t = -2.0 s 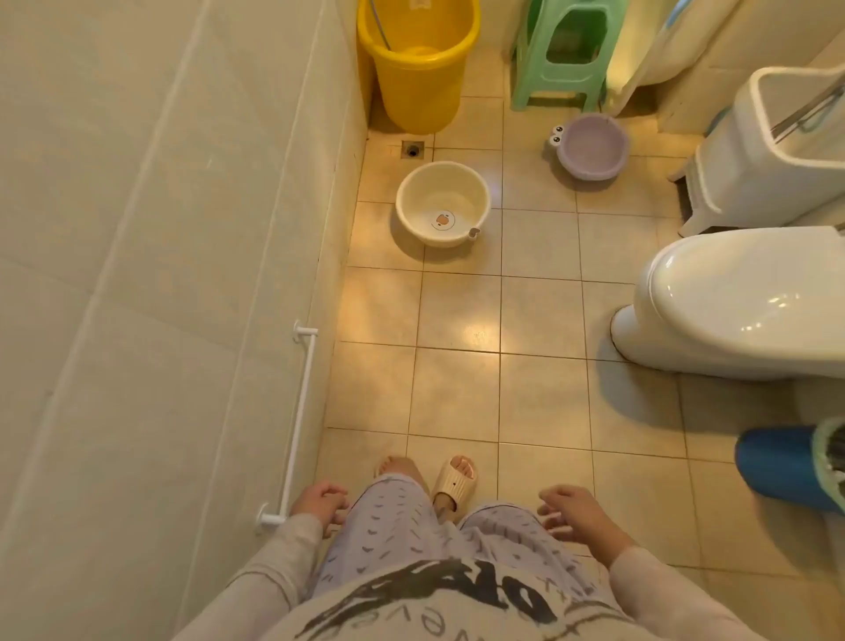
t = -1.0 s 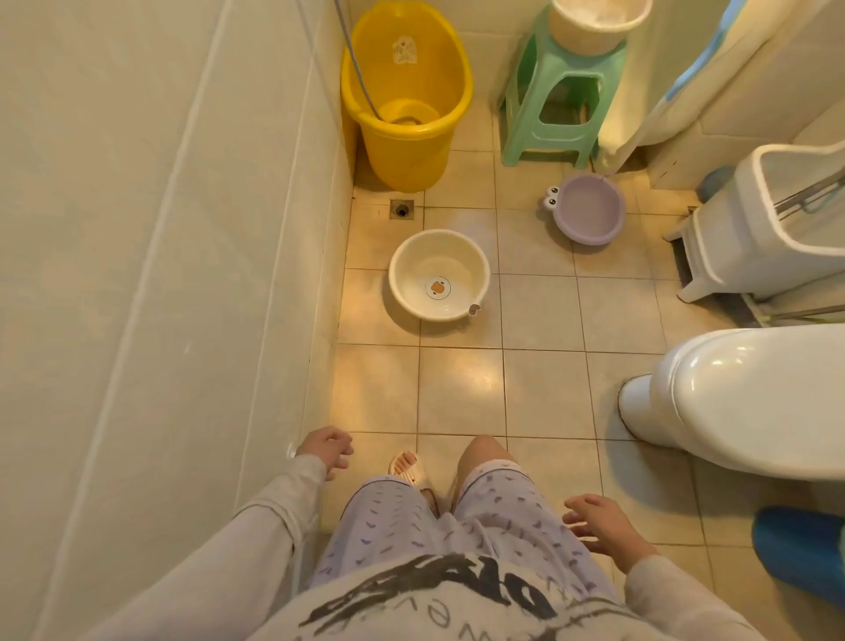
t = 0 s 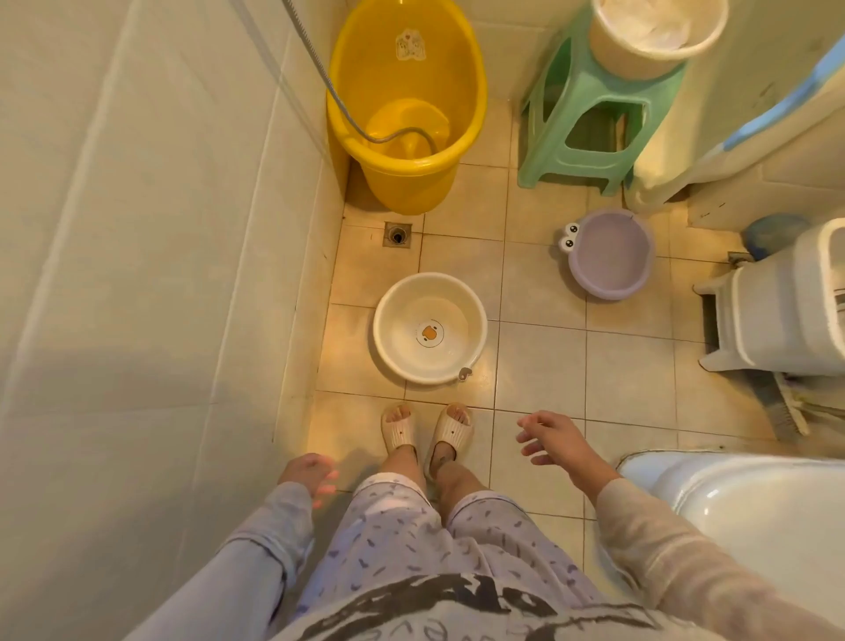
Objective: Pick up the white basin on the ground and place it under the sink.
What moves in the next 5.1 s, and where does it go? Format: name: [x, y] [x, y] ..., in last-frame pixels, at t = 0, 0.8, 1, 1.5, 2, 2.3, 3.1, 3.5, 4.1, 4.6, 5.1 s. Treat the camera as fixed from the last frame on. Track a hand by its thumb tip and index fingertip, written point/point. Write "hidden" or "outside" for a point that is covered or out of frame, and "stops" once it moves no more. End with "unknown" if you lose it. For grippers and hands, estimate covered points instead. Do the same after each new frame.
white basin with duck picture: [429, 328] [429, 328] [432, 324] [438, 333] [453, 349] [476, 353] [598, 459] outside outside outside outside
left hand: [328, 467]/[334, 470] [380, 352]/[372, 351] [393, 352]/[381, 354] [391, 357]/[384, 356] [372, 368]/[361, 369] [377, 382]/[364, 375] [521, 361]/[515, 351] [563, 527]/[572, 515] outside outside outside
right hand: [526, 421]/[518, 426] [481, 366]/[489, 366] [469, 356]/[481, 357] [479, 372]/[484, 369] [517, 405]/[521, 401] [554, 419]/[558, 412] [557, 564]/[564, 560] outside outside outside outside

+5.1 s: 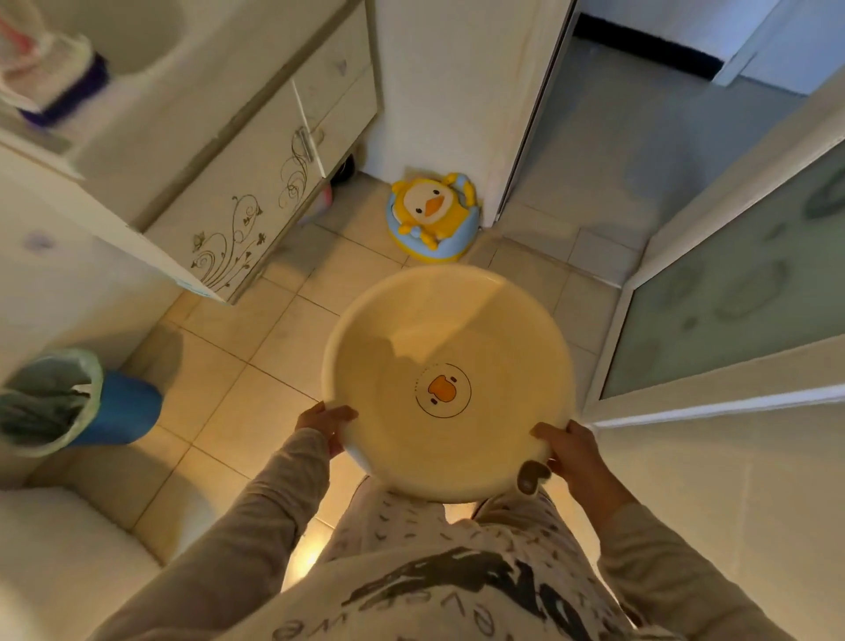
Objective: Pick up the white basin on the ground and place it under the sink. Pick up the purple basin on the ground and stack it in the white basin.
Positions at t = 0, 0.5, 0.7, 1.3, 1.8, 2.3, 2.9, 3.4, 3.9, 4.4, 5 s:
white basin with duck picture: [448, 383] [466, 290] [450, 276] [379, 246] [381, 287] [323, 278] [302, 278] stops
left hand: [360, 417]/[348, 404] [420, 346]/[406, 352] [421, 337]/[407, 349] [356, 299]/[347, 315] [369, 330]/[366, 343] [324, 313]/[318, 316] [322, 320]/[324, 328] [403, 336]/[407, 331] [358, 327]/[356, 324] [541, 337]/[534, 335] [504, 433]/[502, 429]
right hand: [530, 430]/[539, 419] [547, 279]/[546, 273] [524, 250]/[519, 247] [438, 211]/[437, 213] [424, 256]/[424, 258] [358, 259]/[357, 257] [363, 253]/[365, 253] [468, 228]/[470, 234] [426, 186]/[429, 192] [354, 238]/[354, 243] [323, 312]/[325, 320]

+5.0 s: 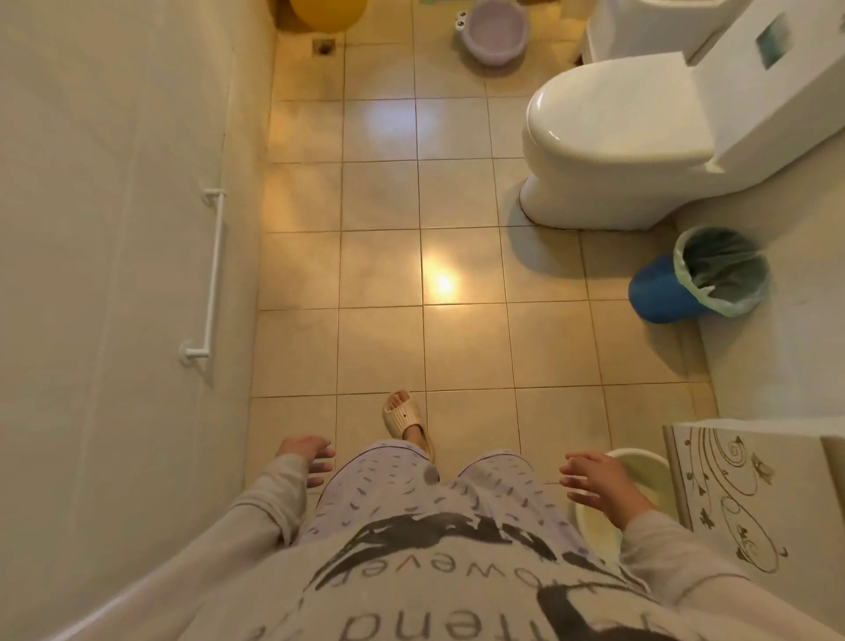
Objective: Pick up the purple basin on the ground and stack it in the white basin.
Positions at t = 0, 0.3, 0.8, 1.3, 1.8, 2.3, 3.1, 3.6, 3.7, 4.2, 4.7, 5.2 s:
purple basin with cartoon eyes: [495, 32] [495, 32] [495, 32] [495, 32] [495, 32] [495, 32] [495, 32] [495, 32] [495, 32] [495, 32] [495, 12] outside
left hand: [330, 441]/[334, 446] [347, 296]/[355, 300] [333, 249]/[338, 255] [331, 156]/[335, 152] outside outside outside outside outside [463, 6]/[455, 13] outside outside
right hand: [574, 463]/[566, 457] [559, 398]/[553, 397] [521, 201]/[513, 207] [508, 101]/[501, 110] [506, 61]/[501, 73] outside outside outside outside [507, 44]/[516, 56] [505, 39]/[510, 48] outside

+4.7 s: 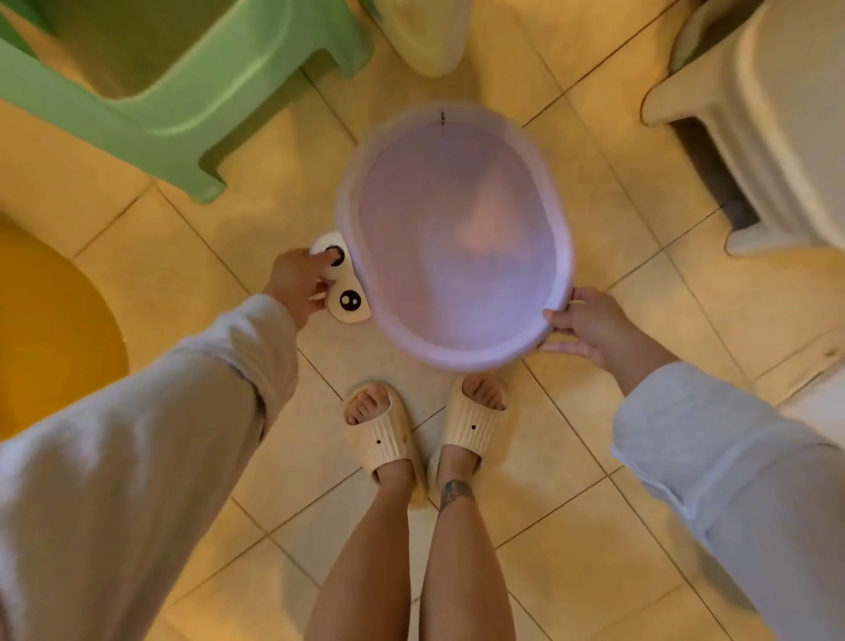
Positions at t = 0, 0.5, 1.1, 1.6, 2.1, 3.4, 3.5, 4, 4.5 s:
purple basin with cartoon eyes: [454, 235] hidden hidden hidden hidden hidden hidden outside outside
right hand: [540, 317]/[548, 299] outside unknown

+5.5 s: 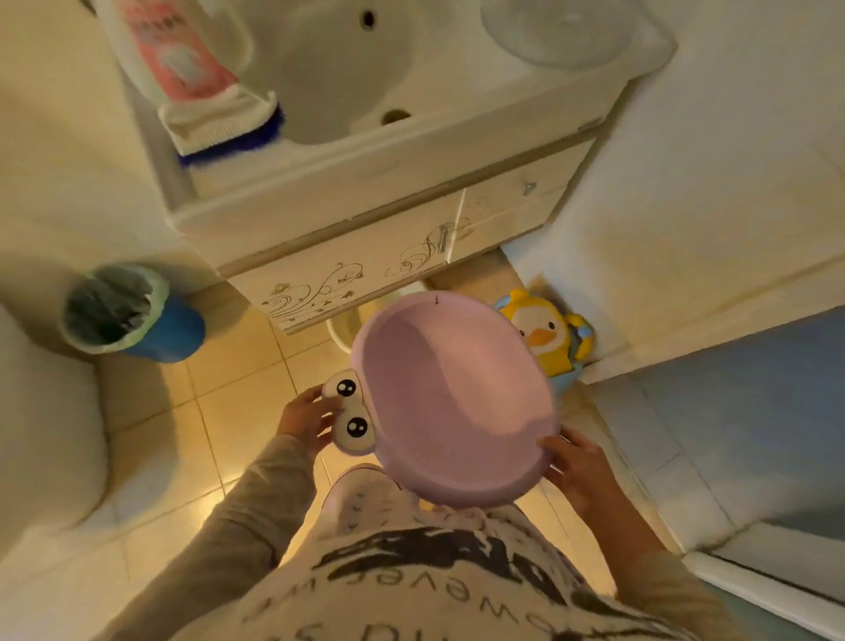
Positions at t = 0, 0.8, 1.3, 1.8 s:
purple basin with cartoon eyes: [453, 398] [460, 376] [418, 358] [382, 306]
left hand: [343, 404]/[340, 385] [397, 432]/[387, 428] [371, 388]/[366, 383] [345, 336]/[337, 330]
right hand: [537, 441]/[539, 422] [527, 363]/[519, 353] [466, 357]/[462, 352] [421, 309]/[421, 296]

